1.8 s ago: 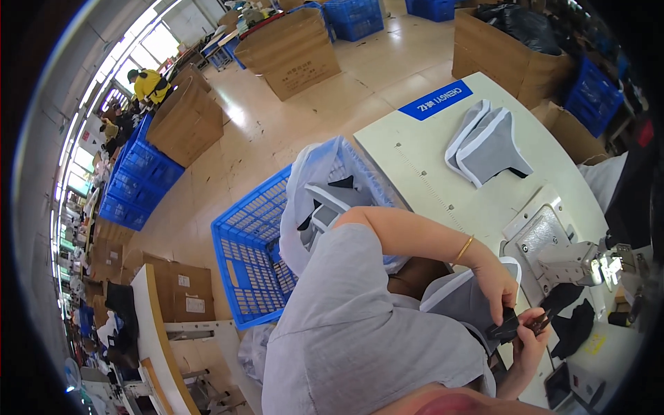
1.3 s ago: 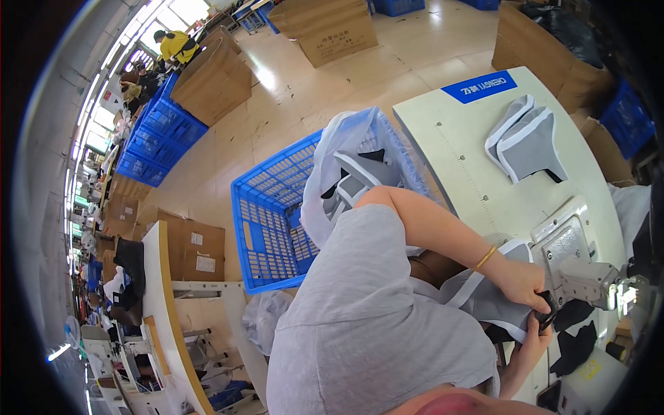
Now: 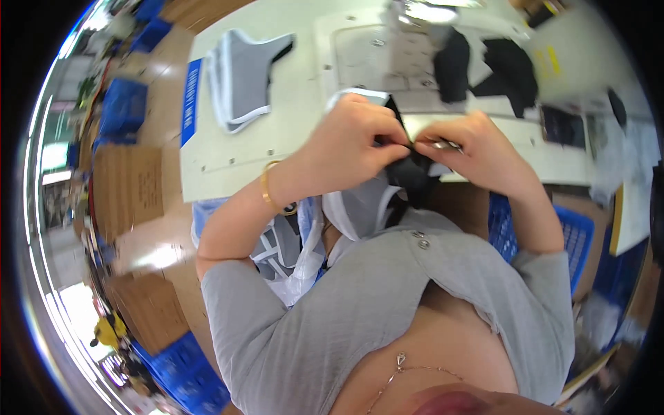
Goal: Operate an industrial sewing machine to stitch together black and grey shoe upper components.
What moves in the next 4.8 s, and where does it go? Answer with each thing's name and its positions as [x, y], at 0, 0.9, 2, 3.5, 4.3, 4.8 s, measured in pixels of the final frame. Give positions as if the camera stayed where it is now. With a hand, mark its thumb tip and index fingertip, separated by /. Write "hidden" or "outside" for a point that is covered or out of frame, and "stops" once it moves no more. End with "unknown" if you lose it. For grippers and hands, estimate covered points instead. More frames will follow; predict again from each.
grey and black shoe upper: [373, 187] [388, 172] [334, 67] [363, 18] [392, 30] [390, 27]
metal thread snips: [446, 144] [461, 146] [467, 54] [453, 59] [465, 50] [448, 43]
left hand: [399, 152]/[396, 146] [398, 141]/[397, 136] [360, 30]/[385, 20] outside [389, 12]/[374, 11] [372, 2]/outside
right hand: [423, 151]/[421, 140] [446, 153]/[445, 139] [432, 43]/[426, 62] [422, 48]/[418, 59] [430, 42]/[426, 59] [420, 38]/[410, 55]

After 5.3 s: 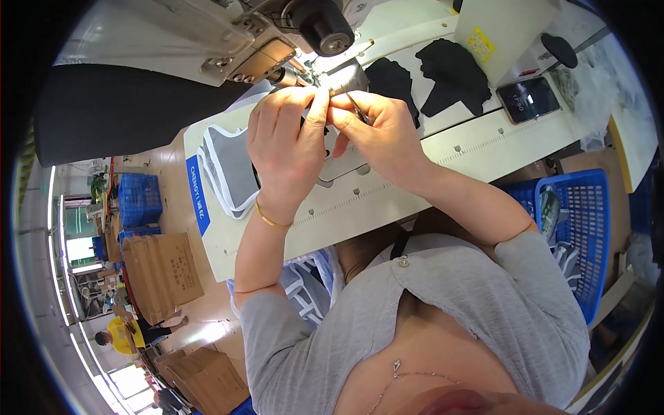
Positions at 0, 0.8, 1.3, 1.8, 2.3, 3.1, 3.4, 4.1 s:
grey and black shoe upper: [265, 95] [304, 90] [288, 85] [284, 84] [281, 93] [318, 217] [355, 227] [362, 217]
metal thread snips: [359, 109] [351, 116] [343, 121] [341, 118] [374, 125] [352, 175] [362, 163] [359, 167]
left hand: [319, 111]/[320, 94] [312, 107]/[316, 97] [305, 122]/[314, 95] [303, 118]/[309, 93] [316, 125]/[282, 96] [245, 173]/[254, 165] [300, 173]/[314, 179] [327, 167]/[342, 177]
right hand: [334, 112]/[333, 124] [327, 124]/[324, 134] [325, 131]/[304, 120] [326, 131]/[301, 111] [355, 134]/[337, 117] [314, 182]/[313, 155] [343, 182]/[347, 165] [369, 181]/[368, 160]

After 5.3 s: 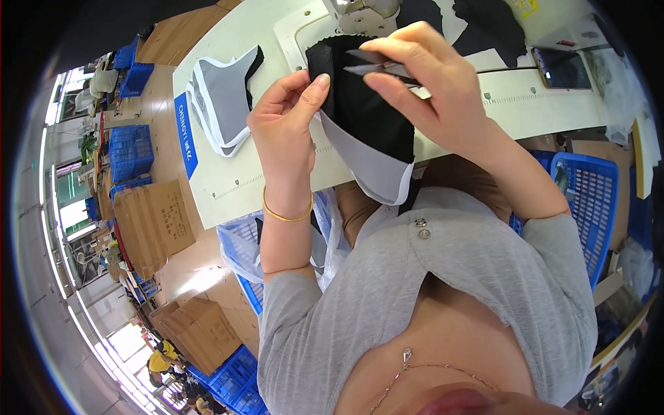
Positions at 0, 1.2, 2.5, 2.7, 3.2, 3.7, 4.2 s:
metal thread snips: [382, 67] [411, 80] [398, 135] [404, 132] [459, 84] [501, 28] [463, 5]
grey and black shoe upper: [226, 99] [226, 99] [384, 160] [406, 162] [407, 154] [413, 146] [412, 150]
black fabric piece: hidden hidden hidden hidden [501, 27] [485, 23] [455, 38]
left hand: [320, 82]/[311, 72] [278, 172]/[275, 174] [326, 136]/[333, 137] [376, 130]/[364, 134] [350, 97]/[353, 114] [345, 90]/[353, 107] [349, 92]/[357, 109]
right hand: [376, 78]/[373, 49] [389, 85]/[387, 79] [387, 154]/[381, 139] [395, 148]/[391, 138] [447, 85]/[442, 72] [499, 34]/[506, 31] [455, 24]/[448, 17]

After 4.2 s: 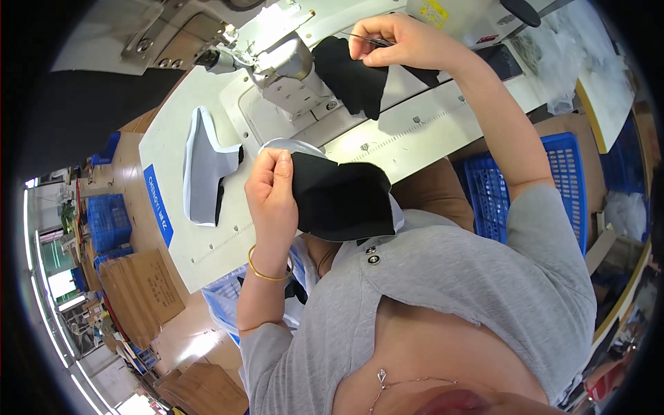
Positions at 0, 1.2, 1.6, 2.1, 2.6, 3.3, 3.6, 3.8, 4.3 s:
metal thread snips: [373, 40] [368, 35] [364, 42] [407, 40] [407, 42] [420, 45] [442, 25] [367, 149] [356, 140]
grey and black shoe upper: [337, 195] hidden [343, 196] [345, 198] [345, 197] [348, 197] [355, 192] [352, 201] [355, 197]
black fabric piece: [365, 78] [359, 75] [357, 88] [337, 82] stops
black fabric piece: hidden hidden hidden [403, 44] [403, 47] [409, 63] [392, 64] [350, 188] [356, 190]
right hand: [369, 62]/[362, 56] [378, 47]/[364, 42] [373, 62]/[363, 63] [414, 45]/[412, 35] [418, 44]/[409, 34] [412, 46]/[416, 39] [417, 43]/[414, 41] [352, 171]/[358, 173] [347, 160]/[352, 161]

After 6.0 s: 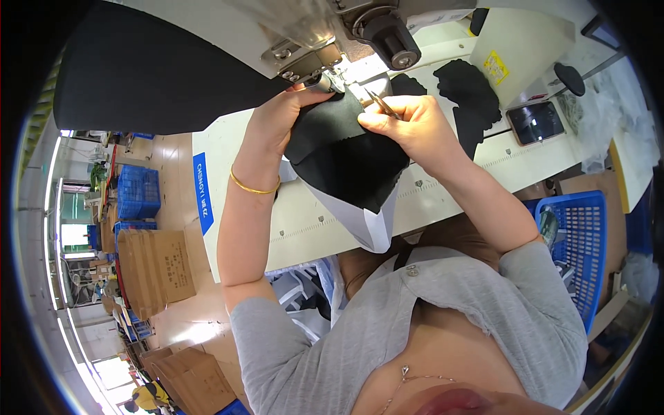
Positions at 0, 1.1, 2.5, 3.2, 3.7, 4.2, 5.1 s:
metal thread snips: [382, 105] [391, 132] [385, 128] [381, 107] [360, 115] [395, 166] [415, 177]
grey and black shoe upper: [351, 182] [365, 190] [355, 178] [354, 162] [333, 157] [355, 206] [362, 197]
black fabric piece: [337, 140] [358, 161] [354, 153] [351, 128] [326, 144] [351, 206] [377, 198]
left hand: [322, 90]/[325, 80] [342, 143]/[355, 124] [342, 133]/[348, 111] [332, 118]/[336, 103] [292, 107]/[285, 89] [323, 196]/[316, 156] [343, 192]/[348, 189]
right hand: [364, 117]/[367, 126] [375, 150]/[368, 146] [369, 143]/[362, 133] [361, 117]/[358, 118] [361, 125]/[361, 114] [378, 174]/[378, 157] [392, 186]/[397, 191]

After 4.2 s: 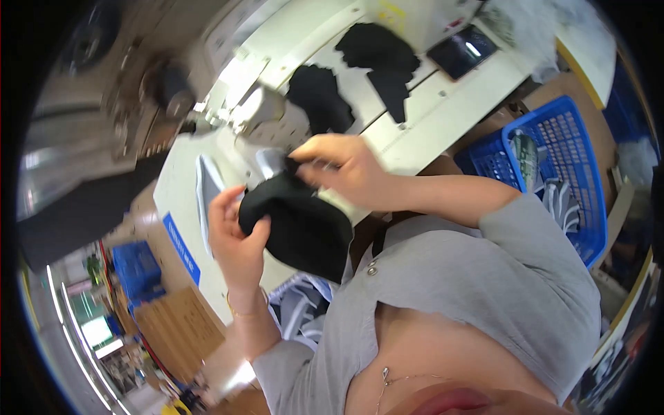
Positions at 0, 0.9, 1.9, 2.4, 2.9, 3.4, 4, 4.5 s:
metal thread snips: [316, 164] [350, 162] [313, 151] [314, 150] [321, 140] [315, 132] [288, 106] [276, 115]
grey and black shoe upper: [296, 218] [306, 203] [297, 213] [296, 213] [297, 206] [277, 204] [233, 168] [224, 178]
black fabric piece: [294, 218] [320, 198] [311, 200] [312, 200] [312, 196] [298, 198] [255, 146] [245, 158]
left hand: [265, 219]/[242, 185] [285, 206]/[289, 201] [274, 195]/[278, 197] [278, 196]/[282, 194] [283, 200]/[281, 197] [266, 200]/[263, 194] [219, 126]/[221, 130] [174, 116]/[171, 116]
right hand: [302, 179]/[296, 162] [330, 181]/[339, 182] [301, 176]/[305, 170] [301, 174]/[306, 168] [307, 163]/[315, 160] [301, 162]/[301, 157] [272, 134]/[276, 133] [259, 142]/[265, 139]

